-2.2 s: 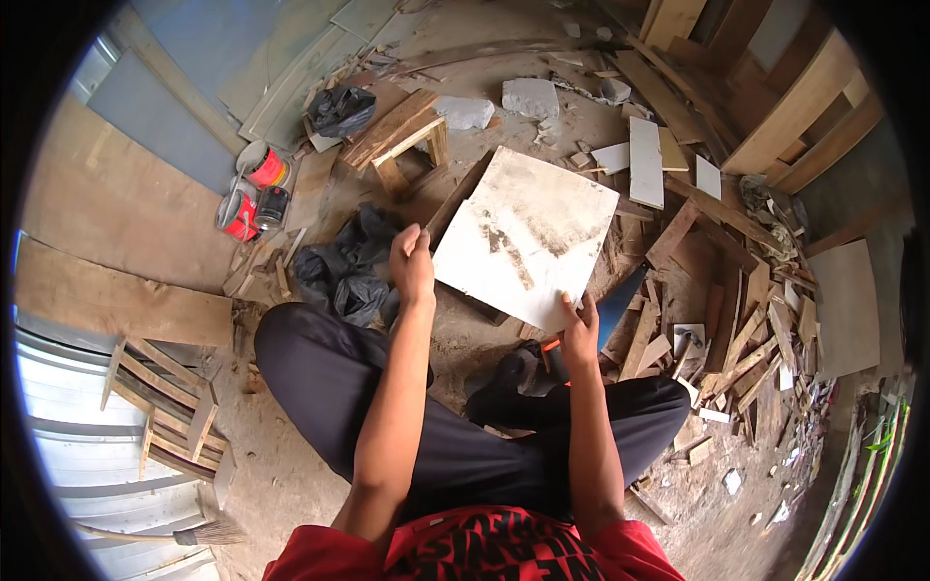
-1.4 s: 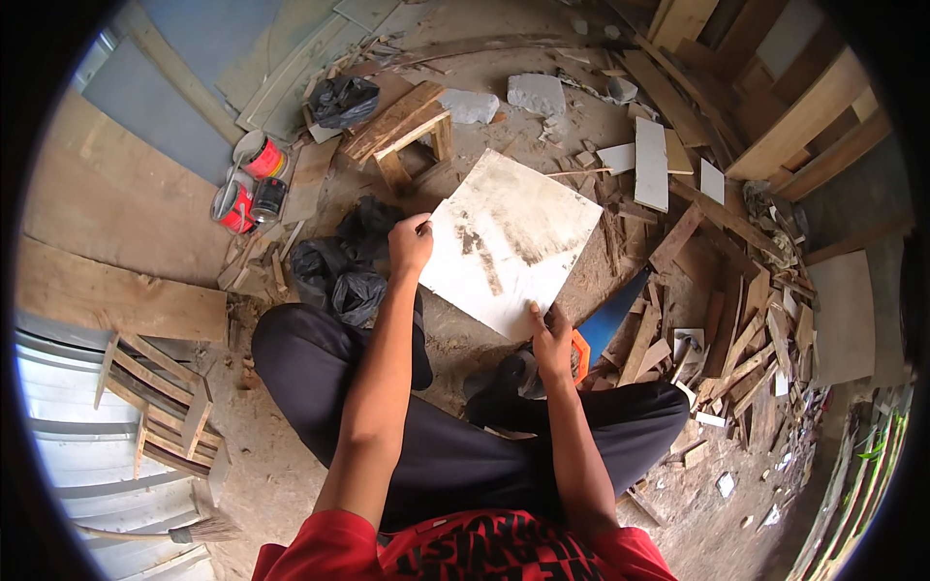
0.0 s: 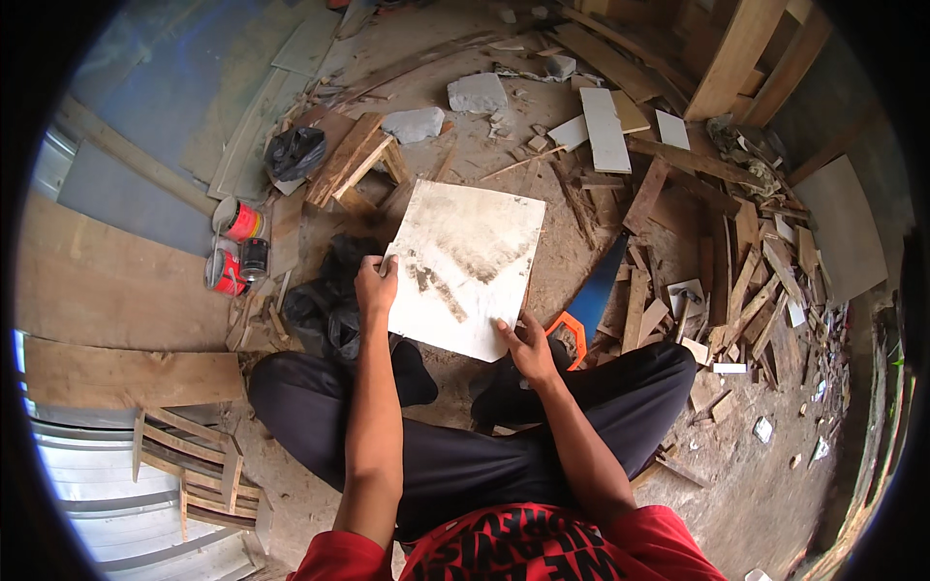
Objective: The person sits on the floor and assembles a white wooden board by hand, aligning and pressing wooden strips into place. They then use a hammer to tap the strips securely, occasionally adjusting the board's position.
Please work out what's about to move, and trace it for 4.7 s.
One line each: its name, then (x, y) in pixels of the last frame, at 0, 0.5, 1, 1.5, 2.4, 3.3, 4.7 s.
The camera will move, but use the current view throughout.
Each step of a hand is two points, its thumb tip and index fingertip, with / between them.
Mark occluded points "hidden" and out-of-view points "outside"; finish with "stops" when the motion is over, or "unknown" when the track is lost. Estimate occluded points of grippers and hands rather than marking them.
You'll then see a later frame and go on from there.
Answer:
stained white-faced plywood board: (464, 269) (466, 262) (458, 243) (454, 247) (459, 247) (450, 250) (452, 241)
left hand: (395, 256)/(382, 261) (394, 251)/(385, 256) (383, 233)/(375, 236) (386, 235)/(378, 235) (411, 231)/(399, 239) (402, 232)/(396, 242) (402, 223)/(395, 233)
right hand: (500, 323)/(502, 311) (510, 320)/(508, 315) (505, 301)/(508, 299) (497, 305)/(504, 300) (494, 303)/(505, 304) (465, 336)/(504, 300) (472, 331)/(508, 287)

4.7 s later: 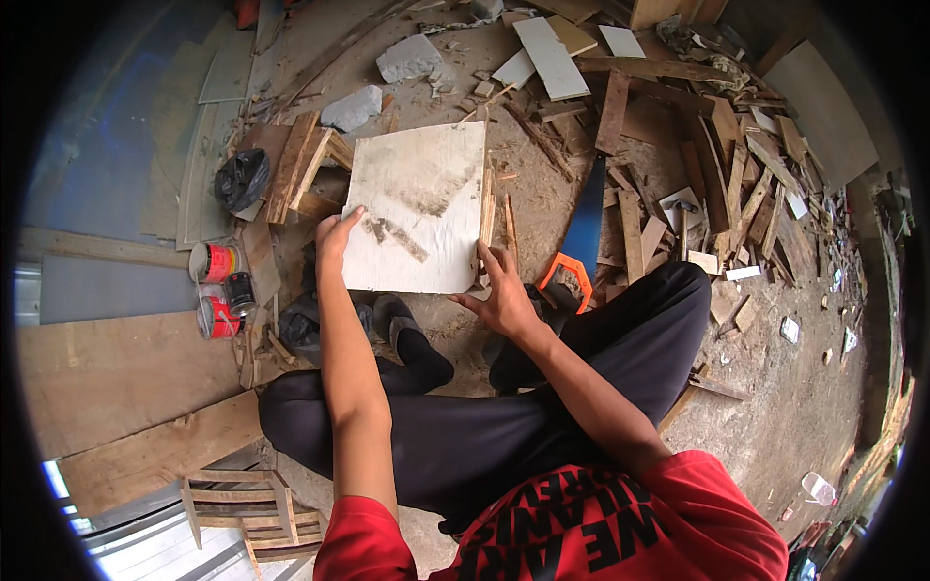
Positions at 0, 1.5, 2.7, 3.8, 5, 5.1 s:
left hand: (361, 209)/(359, 221) (362, 216)/(358, 229) (362, 217)/(355, 225) (360, 217)/(350, 215) (356, 217)/(345, 208) (357, 216)/(346, 208)
right hand: (459, 298)/(485, 241) (471, 242)/(484, 233) (472, 245)/(484, 238) (468, 253)/(483, 248) (466, 253)/(482, 222) (467, 253)/(483, 221)

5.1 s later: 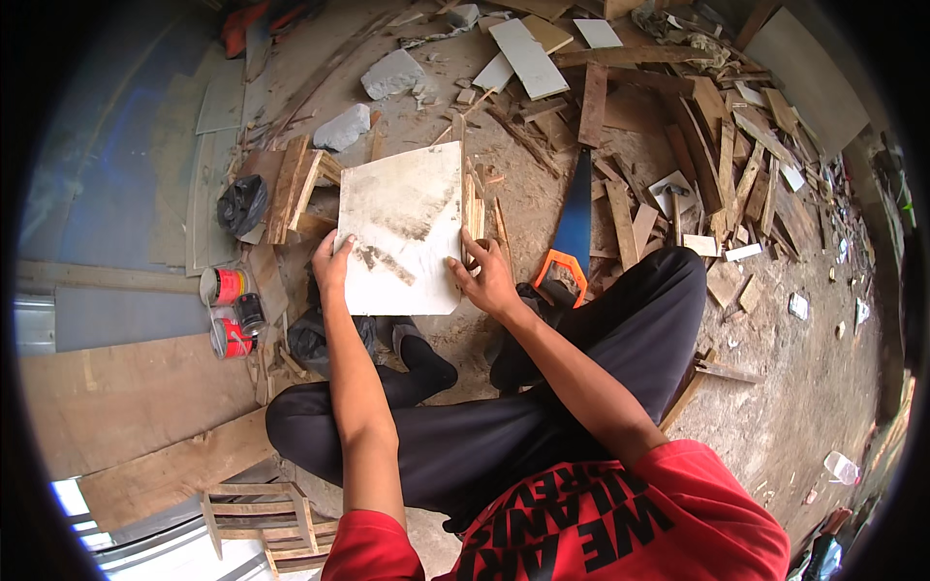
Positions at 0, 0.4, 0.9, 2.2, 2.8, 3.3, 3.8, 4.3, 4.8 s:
stained white-faced plywood board: (401, 232) (400, 233) (404, 235) (403, 234) (406, 259) (409, 241) stops
left hand: (350, 237)/(339, 229) (352, 236)/(338, 231) (352, 238)/(353, 254) (358, 237)/(339, 229) (355, 261)/(338, 251) (356, 241)/(338, 233) stops
right hand: (452, 264)/(466, 231) (453, 261)/(464, 232) (451, 245)/(470, 234) (440, 171)/(455, 130) (442, 201)/(470, 164) (442, 180)/(479, 149) (446, 169)/(471, 145) stops

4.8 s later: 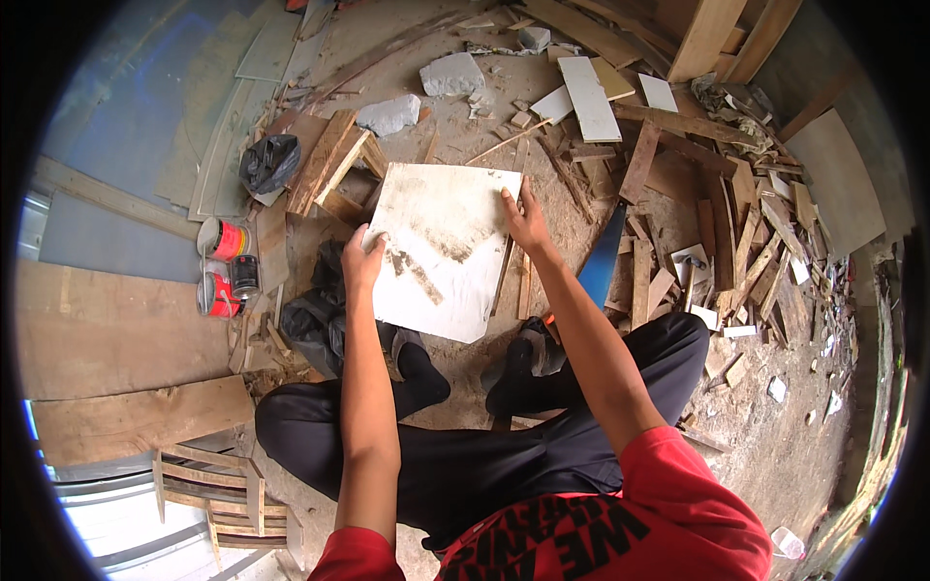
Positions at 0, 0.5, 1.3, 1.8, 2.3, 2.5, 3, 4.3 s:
stained white-faced plywood board: (443, 248) (443, 251) (445, 250) (437, 250) (435, 247) (395, 216) (387, 214) (540, 123)
left hand: (385, 235)/(366, 225) (385, 237)/(369, 227) (359, 260)/(329, 264) (379, 305)/(389, 303) (396, 303)/(406, 290) (376, 289)/(389, 272) (279, 245)/(315, 204) (388, 238)/(422, 210)
right hand: (503, 193)/(524, 178) (505, 190)/(527, 169) (508, 191)/(525, 171) (506, 191)/(524, 169) (507, 186)/(529, 167) (504, 211)/(516, 202) (518, 192)/(511, 180) (527, 224)/(542, 213)

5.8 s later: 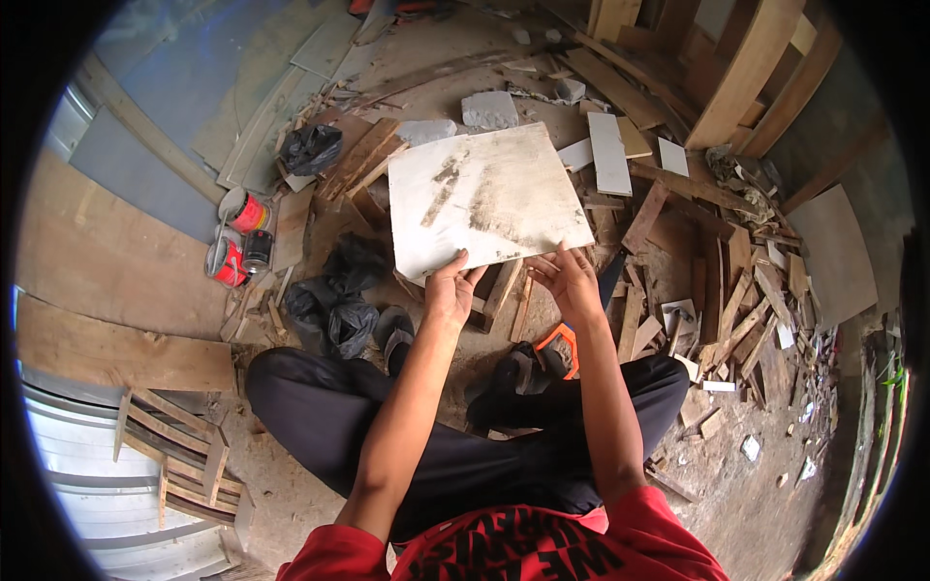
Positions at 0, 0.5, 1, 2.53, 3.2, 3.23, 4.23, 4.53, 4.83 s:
stained white-faced plywood board: (487, 199) (483, 196) (485, 226) (462, 307) (494, 239) (487, 230) (477, 228) (475, 232) (469, 237)
left hand: (461, 252)/(457, 239) (445, 255)/(446, 242) (411, 247)/(414, 236) (450, 234)/(460, 218) (427, 180)/(426, 165) (421, 167)/(416, 151) (389, 243)/(396, 248) (394, 240)/(404, 243) (388, 246)/(392, 245)
right hand: (564, 244)/(551, 247) (587, 239)/(581, 228) (528, 310)/(528, 293) (592, 277)/(566, 278) (559, 265)/(557, 258) (560, 261)/(561, 250) (487, 295)/(490, 273) (527, 282)/(533, 282) (519, 289)/(525, 289)

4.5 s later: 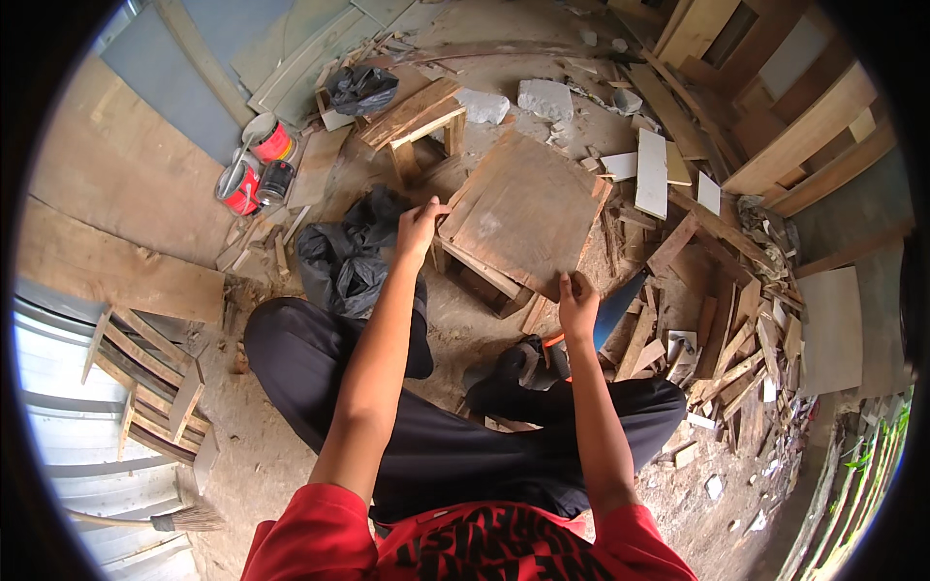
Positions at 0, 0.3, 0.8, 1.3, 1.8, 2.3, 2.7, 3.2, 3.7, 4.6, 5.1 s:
stained white-faced plywood board: (522, 214) (514, 217) (517, 213) (489, 217) (502, 250) (513, 232) (517, 233) (515, 230) (516, 230) (504, 250) (498, 255)
left hand: (437, 200)/(445, 205) (428, 204)/(430, 204) (433, 200)/(432, 195) (439, 176)/(450, 165) (417, 219)/(425, 226) (435, 216)/(434, 215) (439, 215)/(439, 211) (418, 227)/(429, 231) (450, 202)/(445, 194) (437, 225)/(433, 220) (434, 215)/(425, 215)
right hand: (560, 277)/(564, 277) (551, 281)/(555, 282) (555, 279)/(554, 279) (598, 246)/(597, 228) (538, 294)/(536, 312) (554, 270)/(556, 291) (556, 271)/(555, 292) (559, 266)/(554, 283) (574, 240)/(581, 246) (554, 265)/(558, 267) (546, 267)/(555, 264)

